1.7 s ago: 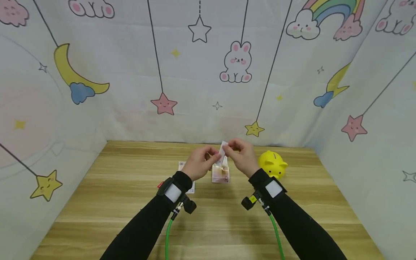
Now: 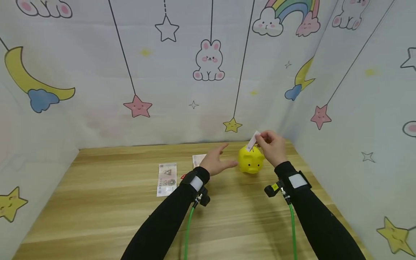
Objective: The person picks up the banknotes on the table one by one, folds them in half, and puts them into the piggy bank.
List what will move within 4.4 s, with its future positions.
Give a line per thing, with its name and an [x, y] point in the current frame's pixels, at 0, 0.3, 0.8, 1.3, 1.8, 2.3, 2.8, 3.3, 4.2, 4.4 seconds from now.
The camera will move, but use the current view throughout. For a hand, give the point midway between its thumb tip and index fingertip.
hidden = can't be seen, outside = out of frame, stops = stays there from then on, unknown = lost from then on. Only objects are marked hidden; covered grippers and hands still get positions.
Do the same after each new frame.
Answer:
pale pink banknote: [252, 141] [263, 140] [259, 142] [257, 142] [253, 145] [254, 150] hidden hidden hidden hidden
left hand: [229, 152] [239, 154] [244, 154] stops
right hand: [252, 137] [263, 136] [260, 138] [256, 137] [251, 140] [251, 146] stops

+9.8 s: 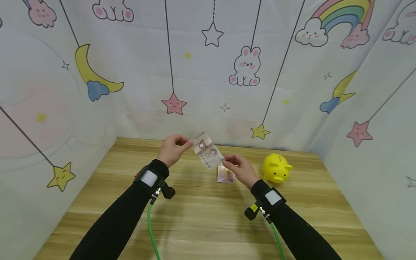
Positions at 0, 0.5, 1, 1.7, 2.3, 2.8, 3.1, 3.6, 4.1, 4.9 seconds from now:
pale pink banknote: [208, 151] [214, 155] [221, 157] [225, 156] stops
left hand: [188, 143] [194, 149] [206, 155] [215, 160] [217, 161] [219, 163] [214, 153] stops
right hand: [220, 161] [223, 158] [226, 154] [227, 150] [224, 149] [227, 149] [230, 149] stops

